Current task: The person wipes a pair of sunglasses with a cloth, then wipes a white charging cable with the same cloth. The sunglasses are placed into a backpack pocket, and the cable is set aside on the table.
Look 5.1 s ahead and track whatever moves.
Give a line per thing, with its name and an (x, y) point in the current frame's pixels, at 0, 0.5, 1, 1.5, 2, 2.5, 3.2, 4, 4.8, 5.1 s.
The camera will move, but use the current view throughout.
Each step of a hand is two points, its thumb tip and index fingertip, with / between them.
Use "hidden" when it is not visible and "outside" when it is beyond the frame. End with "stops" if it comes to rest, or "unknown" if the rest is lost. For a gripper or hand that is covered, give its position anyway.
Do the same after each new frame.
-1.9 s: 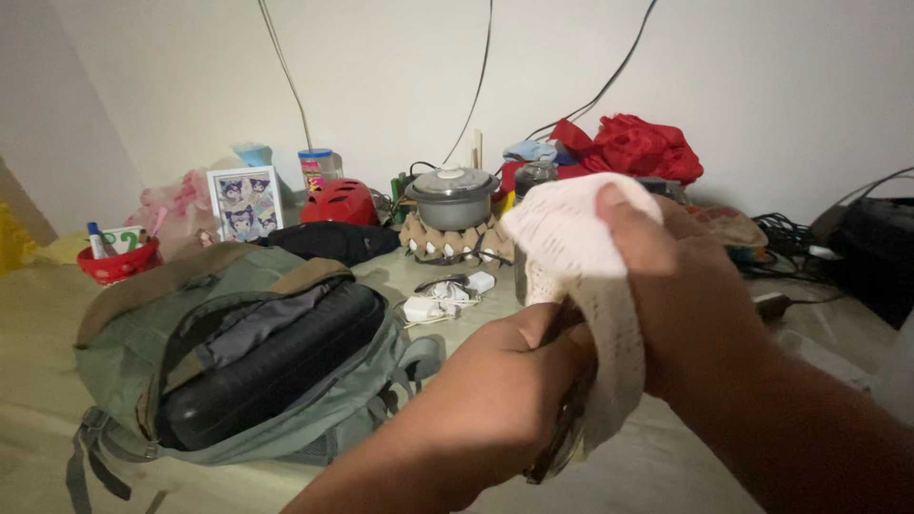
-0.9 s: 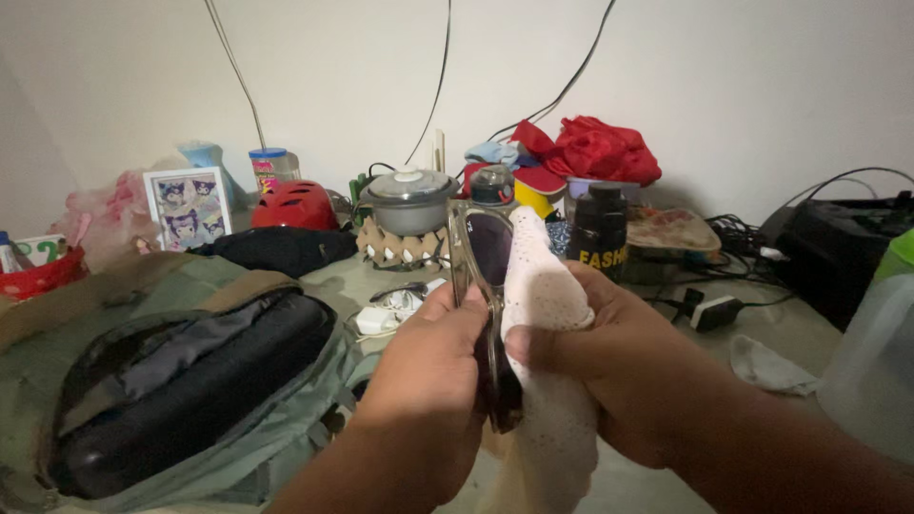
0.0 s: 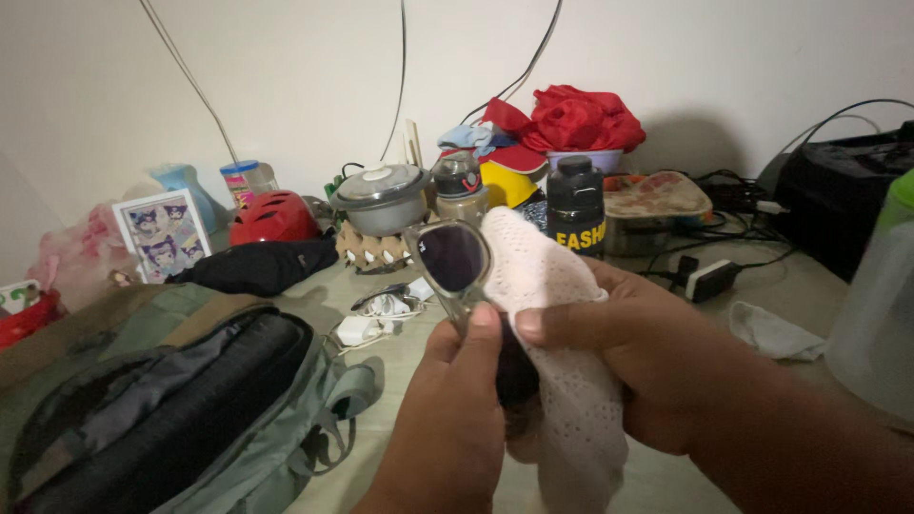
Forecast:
clear-framed sunglasses: (478, 307) (496, 293) (469, 278) (430, 295) (377, 290) (324, 289) (287, 268) hidden (370, 316) (382, 319)
white eyelet cloth: (560, 343) (585, 360) (561, 368) (481, 374) (438, 372) (370, 360) (366, 319) (332, 296) (427, 277) (425, 288)
left hand: (483, 304)/(511, 323) (504, 297)/(536, 303) (479, 284)/(520, 288) (430, 303)/(472, 328) (359, 345)/(414, 344) (316, 349)/(358, 342) (275, 292)/(319, 301) (287, 255)/(328, 243) (349, 328)/(417, 325) (349, 331)/(411, 331)
right hand: (526, 318)/(496, 299) (554, 351)/(519, 313) (547, 358)/(483, 309) (432, 393)/(423, 333) (401, 330)/(416, 295) (328, 350)/(348, 316) (331, 271)/(353, 250) (292, 284)/(335, 216) (377, 167)/(430, 186) (378, 142)/(427, 190)

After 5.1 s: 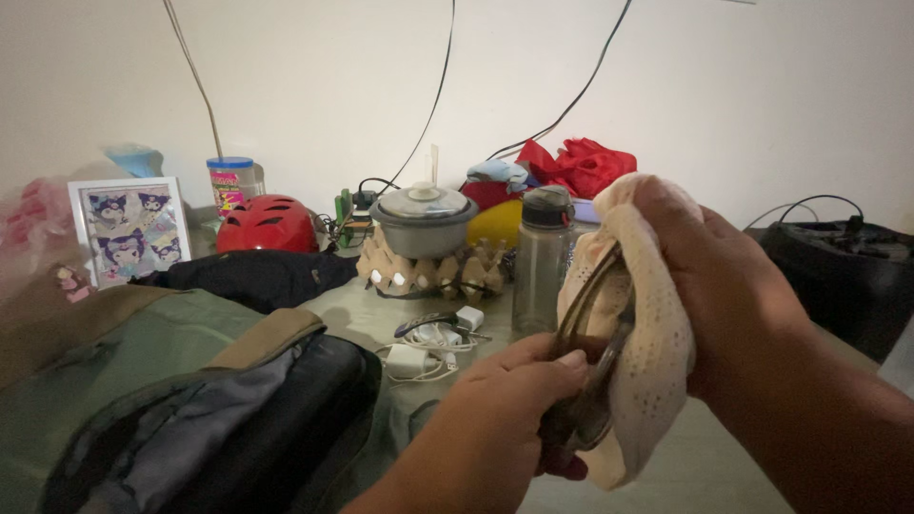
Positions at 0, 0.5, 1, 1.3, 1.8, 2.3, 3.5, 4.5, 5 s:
clear-framed sunglasses: (590, 350) (571, 324) (545, 314) (534, 315) (535, 327) (532, 326) (457, 282) (477, 196) (470, 231)
white eyelet cloth: (643, 321) (645, 325) (623, 323) (602, 313) (602, 297) (613, 298) (595, 290) (536, 334) (575, 349)
left hand: (570, 360)/(605, 365) (530, 340)/(551, 348) (508, 334)/(541, 339) (511, 323)/(540, 334) (510, 314)/(539, 363) (563, 363)/(511, 318) (449, 314)/(460, 321) (503, 324)/(536, 311) (531, 334)/(518, 311)
right hand: (658, 171)/(623, 223) (644, 228)/(612, 240) (629, 251)/(589, 268) (603, 241)/(571, 261) (591, 234)/(583, 227) (610, 235)/(603, 231) (609, 222)/(610, 244) (543, 280)/(521, 268) (567, 269)/(548, 261)

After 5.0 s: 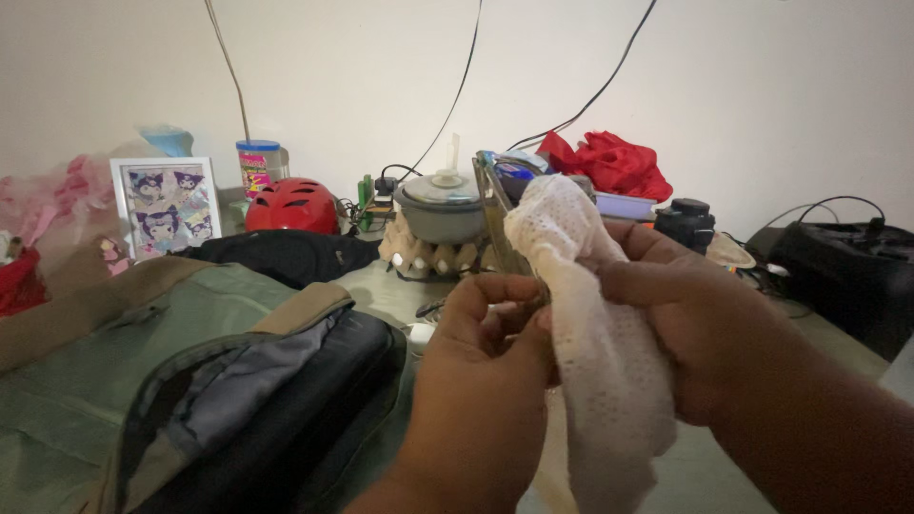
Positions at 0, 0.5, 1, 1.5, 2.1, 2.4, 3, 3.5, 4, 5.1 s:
clear-framed sunglasses: (500, 207) (510, 198) (509, 209) (502, 198) (527, 202) (522, 206) (513, 216) (505, 261) (461, 284) (491, 304)
white eyelet cloth: (597, 328) (601, 334) (583, 349) (576, 341) (587, 343) (579, 340) (580, 338) (592, 338) (554, 365) (588, 425)
left hand: (558, 309)/(544, 288) (562, 335)/(523, 289) (547, 335)/(521, 270) (543, 336)/(529, 270) (559, 340)/(553, 281) (555, 333)/(541, 272) (530, 337)/(536, 281) (531, 314)/(541, 302) (515, 321)/(506, 297) (525, 353)/(525, 334)
right hand: (593, 249)/(572, 243) (593, 284)/(547, 245) (580, 318)/(562, 262) (580, 306)/(533, 250) (579, 313)/(547, 258) (571, 308)/(552, 273) (577, 292)/(561, 266) (599, 293)/(585, 281) (526, 324)/(512, 305) (564, 389)/(554, 337)

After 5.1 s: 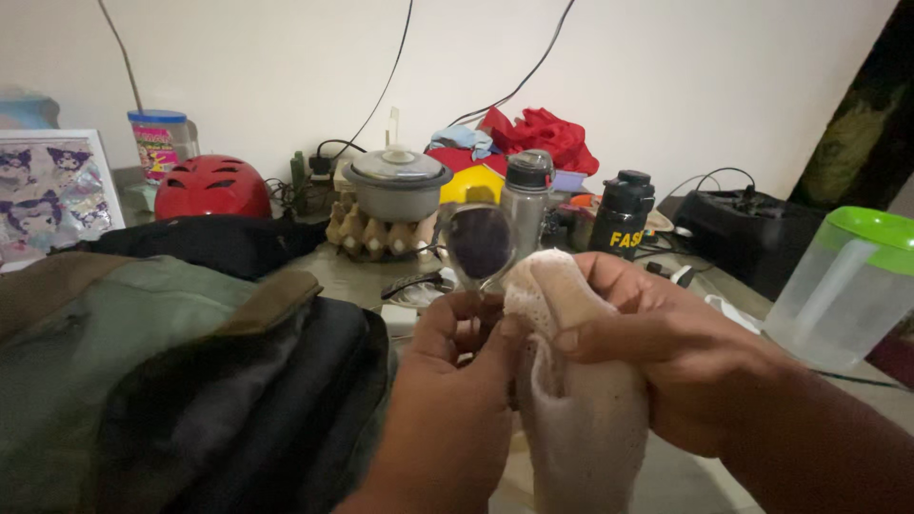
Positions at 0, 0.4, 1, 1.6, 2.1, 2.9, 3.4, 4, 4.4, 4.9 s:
clear-framed sunglasses: (478, 271) (540, 238) (572, 270) (571, 258) (536, 240) (524, 234) (514, 238) (524, 223) (540, 225) (524, 229)
white eyelet cloth: (578, 371) (627, 354) (660, 363) (662, 344) (625, 319) (621, 300) (631, 302) (628, 296) (632, 303) (639, 297)
left hand: (520, 314)/(510, 298) (572, 273)/(553, 257) (607, 292)/(585, 298) (610, 277)/(594, 273) (571, 255)/(559, 254) (556, 254)/(547, 244) (544, 246)/(539, 245) (559, 240)/(546, 231) (568, 241)/(559, 229) (552, 242)/(544, 238)
right hand: (560, 342)/(533, 297) (641, 310)/(550, 276) (637, 339)/(578, 297) (634, 312)/(578, 284) (599, 290)/(546, 264) (612, 258)/(551, 237) (620, 262)/(558, 251) (644, 250)/(551, 229) (650, 258)/(563, 237) (660, 240)/(575, 218)

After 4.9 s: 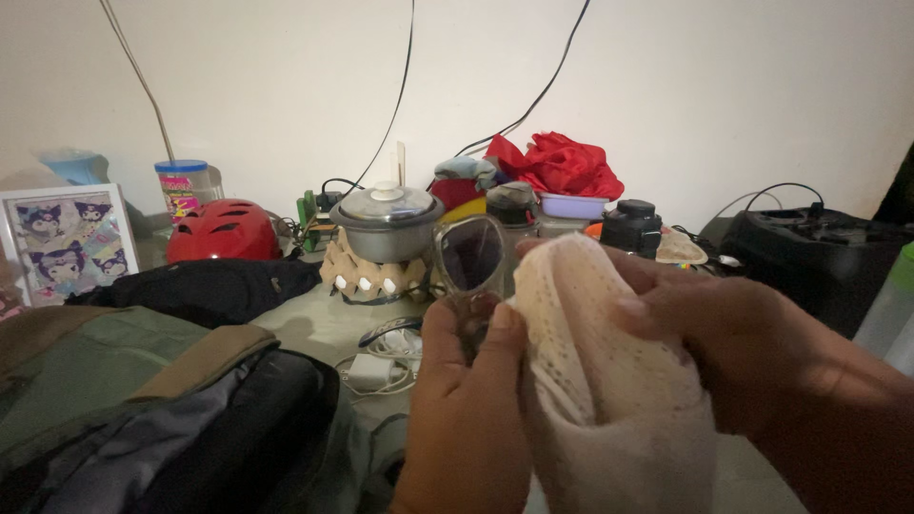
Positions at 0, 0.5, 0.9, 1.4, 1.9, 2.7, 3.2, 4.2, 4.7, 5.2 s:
clear-framed sunglasses: (473, 286) (490, 277) (476, 280) (414, 281) (476, 306) (587, 350) (571, 302) (491, 264) (509, 248) (497, 251)
white eyelet cloth: (607, 374) (614, 376) (609, 375) (583, 391) (552, 265) (622, 295) (628, 314) (585, 376) (604, 373) (572, 381)
left hand: (500, 303)/(502, 295) (524, 314)/(520, 290) (514, 316)/(504, 288) (437, 288)/(433, 282) (545, 261)/(562, 251) (663, 411)/(650, 355) (627, 387)/(619, 319) (548, 362)/(537, 283) (524, 323)/(533, 288) (508, 328)/(519, 288)
right hand: (617, 309)/(545, 270) (610, 320)/(533, 284) (620, 304)/(540, 275) (613, 308)/(551, 268) (542, 325)/(509, 188) (610, 216)/(604, 215) (629, 227)/(595, 255) (555, 323)/(520, 294) (583, 322)/(532, 302) (535, 347)/(494, 296)

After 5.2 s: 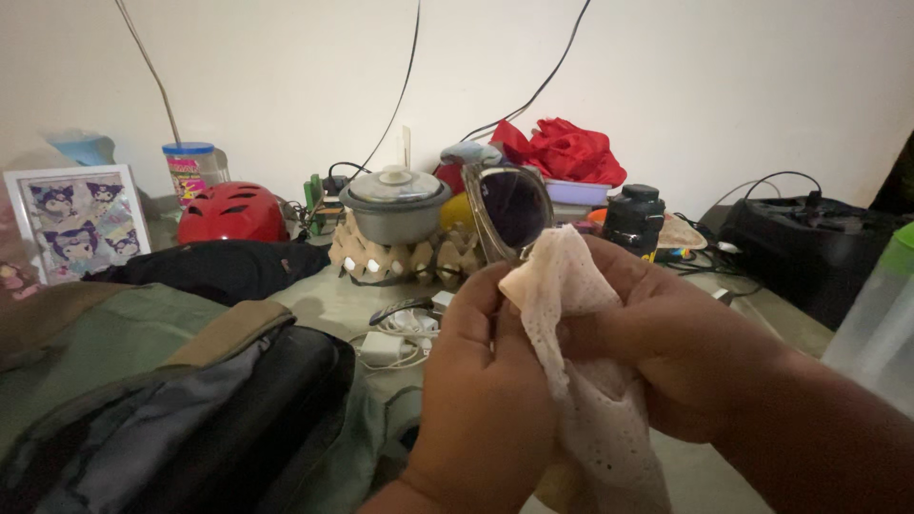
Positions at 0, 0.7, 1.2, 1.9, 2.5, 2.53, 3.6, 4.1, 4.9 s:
clear-framed sunglasses: (510, 228) (484, 246) (469, 250) (473, 266) (491, 265) (489, 268) (483, 269) (478, 278) (427, 291)
white eyelet cloth: (583, 350) (580, 338) (586, 346) (581, 355) (588, 361) (588, 365) (570, 366) (565, 375) (561, 362)
left hand: (521, 301)/(530, 265) (514, 297)/(518, 269) (509, 295)/(505, 278) (521, 301)/(457, 279) (536, 317)/(513, 277) (534, 316)/(512, 278) (518, 306)/(512, 290) (504, 325)/(501, 289) (464, 298)/(463, 312)
right hand: (549, 317)/(507, 271) (565, 277)/(538, 251) (573, 271)/(550, 245) (574, 276)/(555, 260) (582, 344)/(524, 295) (578, 342)/(522, 293) (563, 298)/(540, 271) (553, 330)/(527, 291) (555, 290)/(534, 274)

